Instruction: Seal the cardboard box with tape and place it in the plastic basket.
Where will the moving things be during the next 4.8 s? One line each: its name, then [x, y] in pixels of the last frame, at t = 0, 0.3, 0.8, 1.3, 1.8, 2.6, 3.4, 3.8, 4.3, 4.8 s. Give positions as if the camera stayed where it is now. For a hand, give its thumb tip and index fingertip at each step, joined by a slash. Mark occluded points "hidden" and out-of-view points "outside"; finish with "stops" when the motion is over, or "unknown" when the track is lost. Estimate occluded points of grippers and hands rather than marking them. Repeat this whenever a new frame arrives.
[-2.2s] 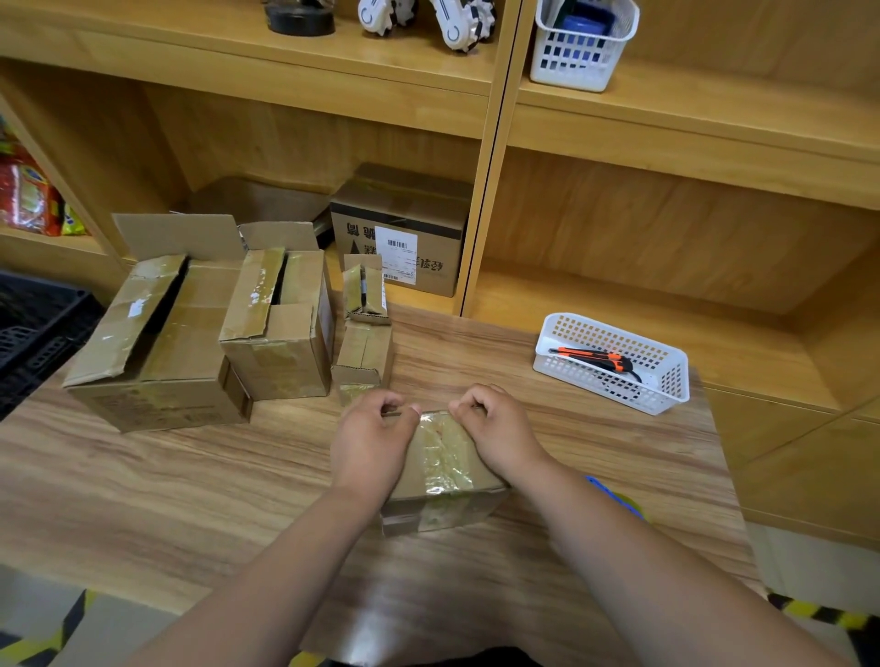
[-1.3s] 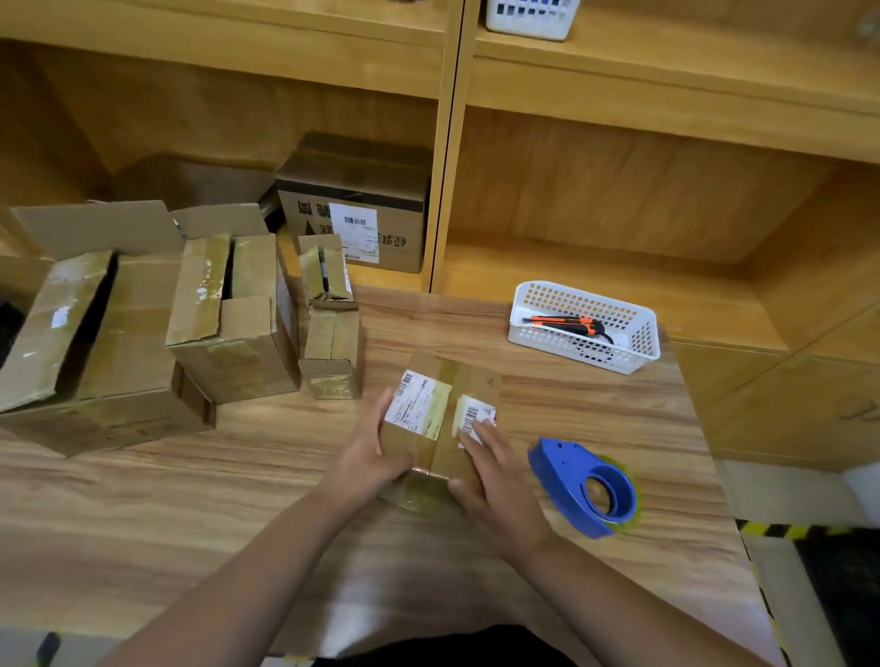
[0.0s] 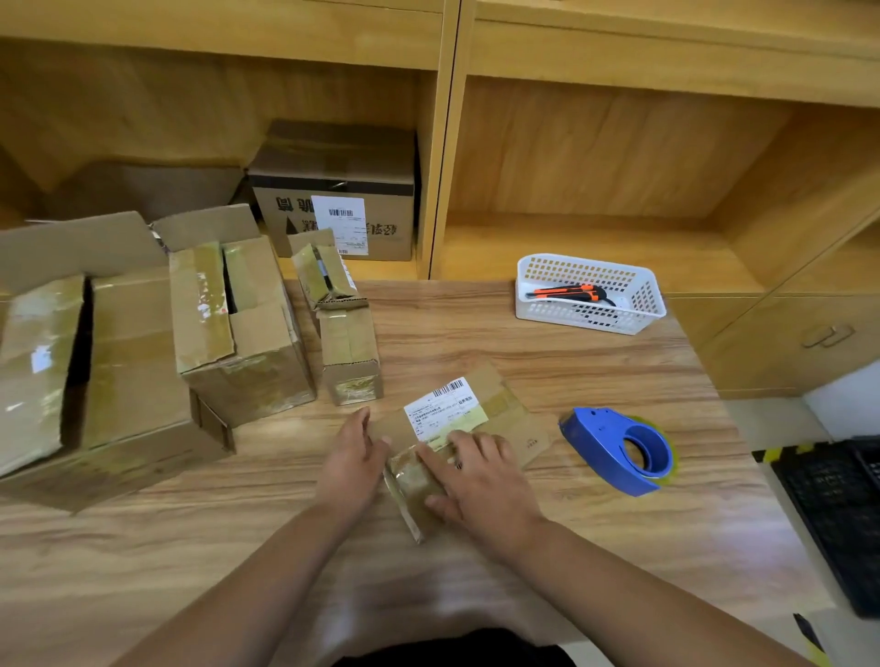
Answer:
left hand: [385, 435]/[370, 406] [403, 455]/[366, 413] [400, 457]/[366, 415] [398, 453]/[362, 414] [397, 453]/[362, 413] [397, 435]/[371, 409] [393, 430]/[387, 430] [390, 432]/[386, 430] [387, 433]/[370, 417] [390, 432]/[377, 428]
right hand: [429, 494]/[428, 452] [418, 480]/[414, 454] [472, 439]/[460, 406] [462, 442]/[475, 408] [456, 475]/[450, 438] [473, 418]/[534, 367] [505, 385]/[507, 398] [503, 404]/[506, 399] [485, 398]/[511, 410] [529, 390]/[517, 423]

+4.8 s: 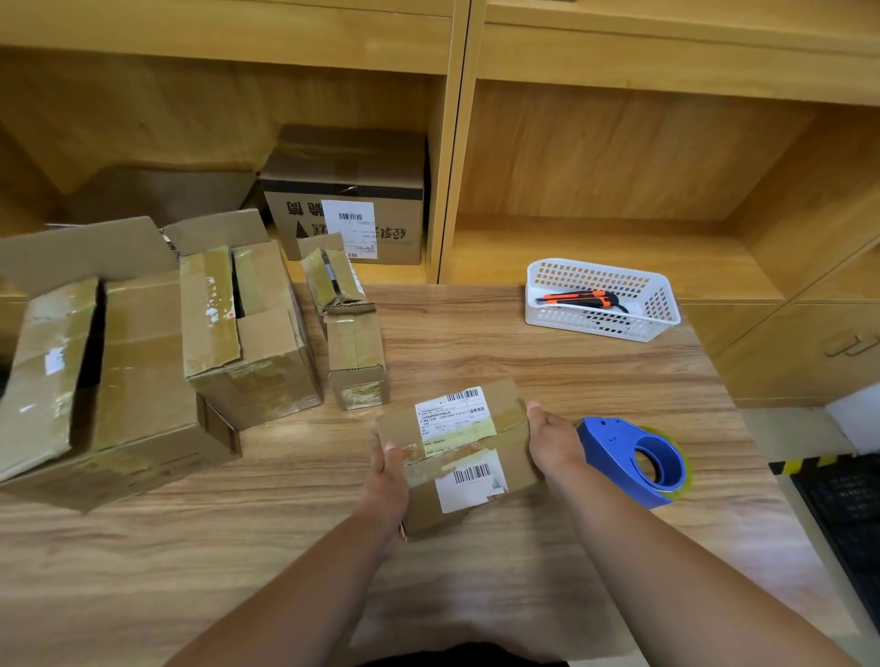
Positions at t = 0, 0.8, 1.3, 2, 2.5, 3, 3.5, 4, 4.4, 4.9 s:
medium taped cardboard box with shipping labels and red logo: [457, 454] [432, 428] [402, 440] [381, 452] [392, 458] [393, 458] [396, 449] [427, 432] [423, 438] [420, 443]
left hand: [395, 439]/[382, 434] [374, 441]/[354, 452] [389, 380]/[370, 355] [362, 434]/[341, 400] [354, 424]/[342, 396] [354, 417]/[343, 394] [365, 409]/[331, 406] [356, 451]/[369, 439] [363, 450]/[359, 424] [359, 452]/[348, 425]
right hand: [537, 398]/[524, 432] [469, 371]/[478, 335] [410, 398]/[402, 370] [388, 418]/[417, 412] [374, 403]/[401, 408] [407, 377]/[425, 423] [418, 374]/[427, 411] [375, 486]/[389, 469] [368, 505]/[363, 447] [431, 460]/[408, 427]

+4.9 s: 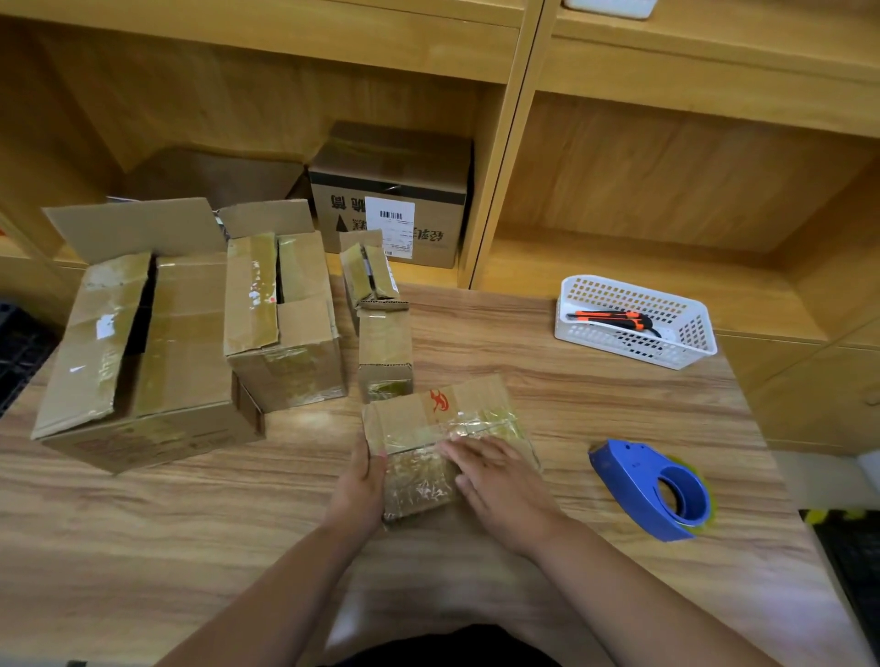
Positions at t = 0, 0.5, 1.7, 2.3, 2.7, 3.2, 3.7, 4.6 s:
medium taped cardboard box with shipping labels and red logo: [444, 447] [454, 439] [446, 444] [450, 443] [451, 444] [458, 465] [432, 522] outside
left hand: [382, 448]/[374, 421] [391, 429]/[386, 425] [392, 429]/[386, 418] [383, 426]/[387, 435] [379, 424]/[382, 442] [414, 478]/[411, 457] [406, 569]/[374, 548] outside
right hand: [455, 465]/[434, 429] [405, 471]/[407, 417] [472, 413]/[522, 404] [518, 410]/[505, 432] [524, 412]/[524, 447] [530, 435]/[524, 439] [492, 473]/[490, 465] outside

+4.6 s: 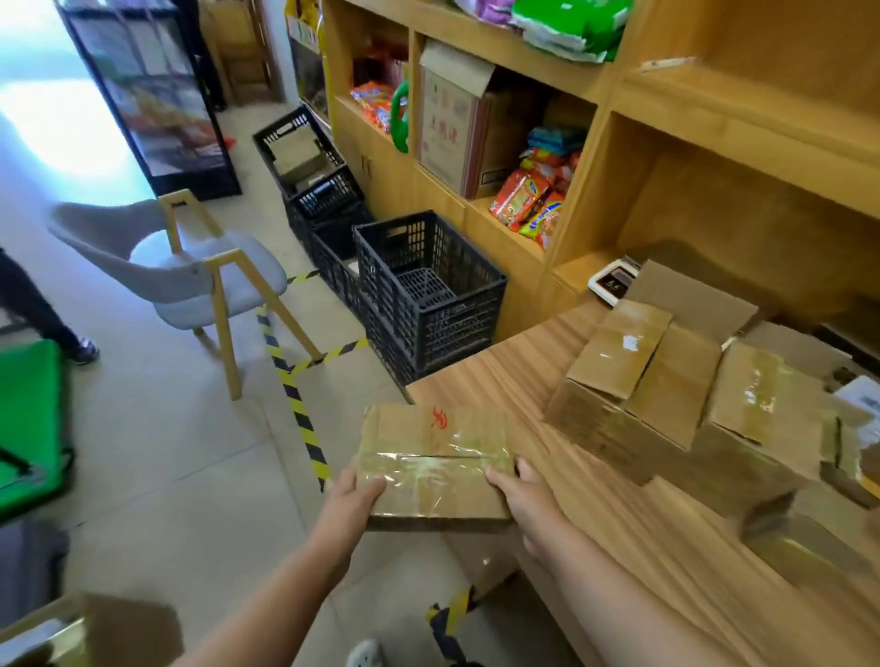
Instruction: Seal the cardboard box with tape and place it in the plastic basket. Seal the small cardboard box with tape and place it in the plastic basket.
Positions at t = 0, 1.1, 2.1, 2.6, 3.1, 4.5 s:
medium taped cardboard box with shipping labels and red logo: [435, 465] [339, 275] [387, 234] [411, 251] [419, 278] [423, 276]
left hand: [385, 475]/[387, 454] [293, 240]/[295, 222] [351, 194]/[362, 186] [389, 208]/[391, 213] [402, 242]/[406, 241] [417, 183]/[422, 184]
right hand: [485, 467]/[490, 459] [363, 253]/[368, 260] [397, 216]/[401, 225] [415, 235]/[426, 251] [421, 270]/[427, 280] [428, 203]/[428, 207]

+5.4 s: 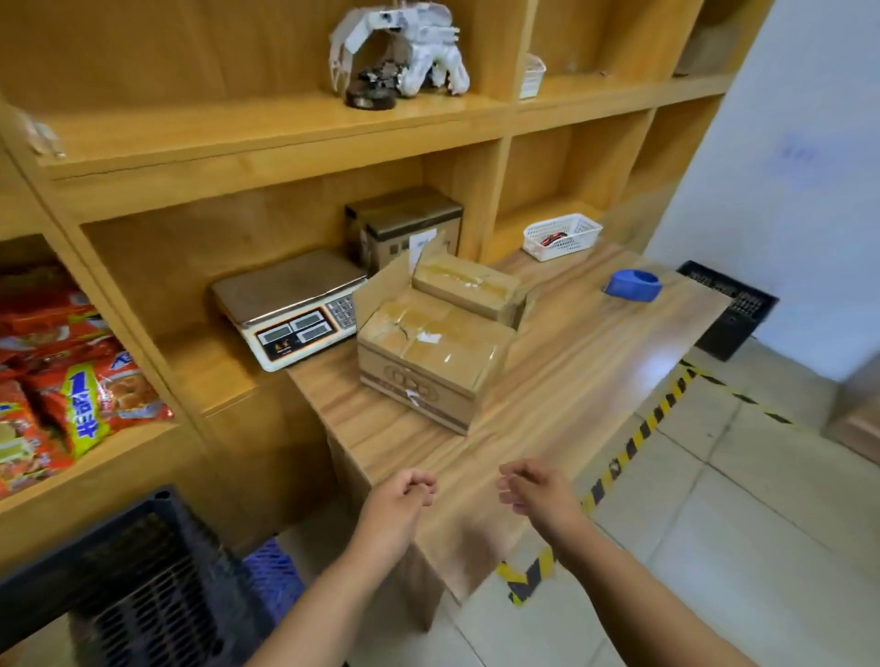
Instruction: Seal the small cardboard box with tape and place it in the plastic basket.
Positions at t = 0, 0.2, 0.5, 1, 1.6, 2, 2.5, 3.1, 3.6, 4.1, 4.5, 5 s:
small cardboard box: hidden [521, 299] [521, 299] [521, 299] [521, 299] [516, 287] [541, 302] [581, 314] stops
left hand: [421, 492]/[437, 485] [485, 466]/[502, 462] [542, 424]/[557, 422] [593, 326]/[605, 324] [567, 276]/[558, 267] [561, 291]/[551, 284] [575, 312]/[580, 304] [600, 306]/[600, 317] [576, 309]/[564, 298] [562, 296]/[567, 305] [562, 301]/[571, 310] [583, 296]/[570, 295]
right hand: [508, 482]/[499, 477] [570, 460]/[560, 453] [618, 425]/[606, 420] [659, 325]/[648, 322] [617, 288]/[612, 286] [617, 274]/[618, 272] [599, 280]/[598, 280] [595, 290]/[575, 279] [603, 285]/[587, 275] [609, 299]/[597, 288] [622, 308]/[608, 292] [622, 301]/[614, 298]

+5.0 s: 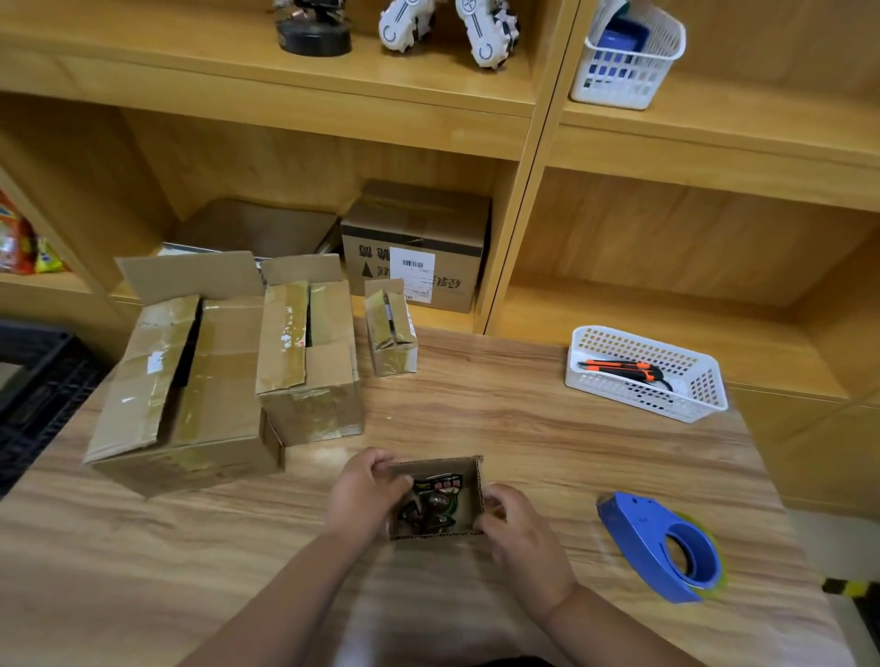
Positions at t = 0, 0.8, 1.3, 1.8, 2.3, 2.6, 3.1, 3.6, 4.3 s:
small cardboard box: [436, 499] [434, 510] [434, 504] [445, 507] [446, 513] [452, 507] [457, 492] [461, 498] [468, 502]
blue tape dispenser: [661, 545] [661, 545] [661, 545] [661, 545] [661, 545] [661, 545] [661, 545] [654, 531] [555, 490]
left hand: [410, 475]/[397, 456] [417, 526]/[408, 489] [403, 529]/[405, 486] [431, 546]/[449, 530] [409, 520]/[441, 475] [412, 543]/[444, 475] [421, 533]/[446, 467] [420, 561]/[448, 483] [456, 497]/[453, 449]
right hand: [493, 544]/[478, 526] [481, 541]/[471, 469] [460, 499]/[477, 448] [461, 496]/[475, 466] [449, 508]/[443, 466] [460, 511]/[462, 461] [467, 516]/[469, 466] [628, 569]/[668, 555] [568, 531]/[578, 517]

